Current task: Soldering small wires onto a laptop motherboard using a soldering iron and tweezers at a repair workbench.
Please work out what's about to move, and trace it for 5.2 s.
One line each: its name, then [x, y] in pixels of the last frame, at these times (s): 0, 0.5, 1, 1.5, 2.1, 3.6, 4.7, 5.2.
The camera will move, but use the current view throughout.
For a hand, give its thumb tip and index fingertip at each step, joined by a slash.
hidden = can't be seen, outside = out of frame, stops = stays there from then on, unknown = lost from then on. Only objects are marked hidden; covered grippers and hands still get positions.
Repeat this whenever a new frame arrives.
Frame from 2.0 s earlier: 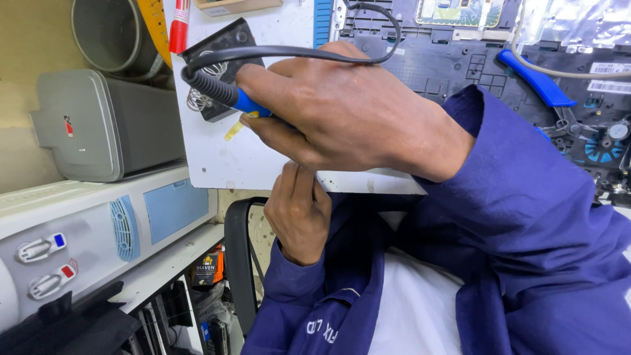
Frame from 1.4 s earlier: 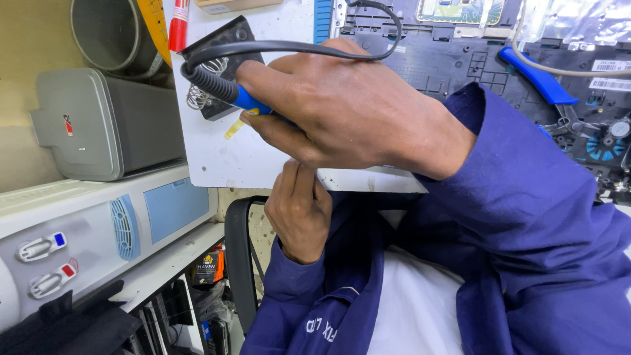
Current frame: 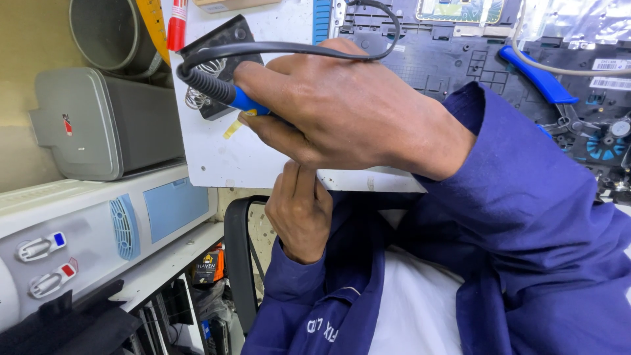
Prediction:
left hand: [296, 171]/[314, 159] [296, 174]/[315, 160] [298, 171]/[314, 159] [296, 174]/[315, 160] [295, 172]/[314, 159] [307, 172]/[314, 163] [309, 185]/[321, 154] [303, 189]/[319, 181]

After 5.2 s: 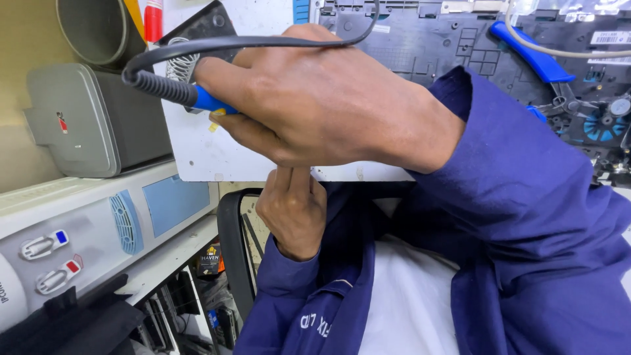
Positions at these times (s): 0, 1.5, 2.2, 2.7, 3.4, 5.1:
blue and black soldering iron: [213, 102] [216, 98] [217, 98] [232, 66] [234, 21] [183, 42]
left hand: [290, 182]/[306, 174] [282, 176]/[302, 167] [282, 174]/[303, 162] [289, 160]/[299, 138] [269, 169]/[282, 141] [277, 150]/[278, 128]
right hand: [228, 112]/[233, 88] [234, 111]/[232, 86] [232, 108]/[237, 92] [207, 87]/[204, 65] [188, 61]/[227, 50] unknown

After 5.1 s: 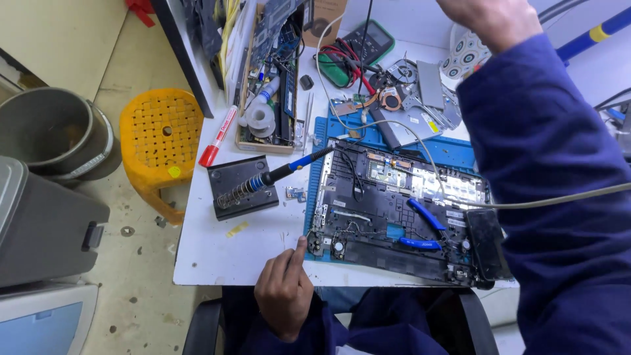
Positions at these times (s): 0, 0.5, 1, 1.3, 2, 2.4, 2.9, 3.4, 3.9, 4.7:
metal tweezers: hidden hidden hidden hidden [296, 258] [293, 260] [287, 264] [284, 263] [282, 266] [280, 266]
left hand: [288, 258]/[302, 239] [292, 259]/[305, 240] [289, 255]/[305, 240] [290, 252]/[302, 241] [291, 252]/[299, 243] [293, 251]/[297, 246] [289, 257]/[290, 250] [287, 256]/[286, 251] [287, 258]/[283, 253] [285, 259]/[280, 253]

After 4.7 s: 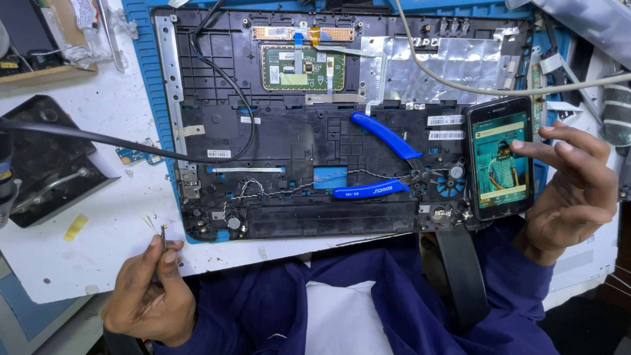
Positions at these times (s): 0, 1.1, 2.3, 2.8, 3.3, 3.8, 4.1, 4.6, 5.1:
right hand: [599, 221]/[560, 148] [603, 219]/[575, 149] [596, 218]/[572, 149] [597, 223]/[557, 158] [594, 225]/[560, 158] [595, 226]/[574, 155] [584, 226]/[561, 156] [593, 223]/[571, 154] [585, 225]/[531, 158]

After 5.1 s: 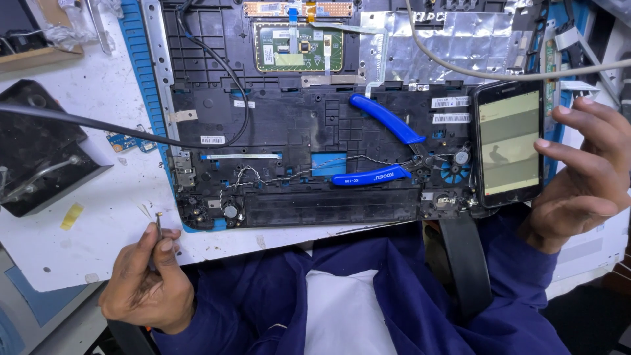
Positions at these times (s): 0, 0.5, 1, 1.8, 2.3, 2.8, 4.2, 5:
right hand: [600, 214]/[542, 144] [605, 220]/[526, 159] [587, 209]/[516, 141] [606, 210]/[531, 144] [602, 205]/[530, 143] [605, 201]/[532, 140] [604, 203]/[530, 140] [600, 204]/[539, 133]

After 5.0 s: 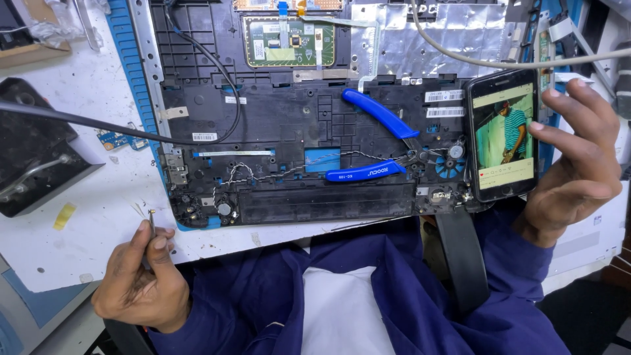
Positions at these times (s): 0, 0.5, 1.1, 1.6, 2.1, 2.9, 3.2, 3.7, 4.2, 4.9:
right hand: [593, 199]/[533, 128] [607, 204]/[555, 127] [580, 217]/[546, 121] [556, 212]/[584, 91] [526, 219]/[545, 97] [539, 226]/[557, 109] [532, 226]/[535, 118] [571, 212]/[584, 99] [594, 223]/[604, 117] [606, 268]/[561, 197]

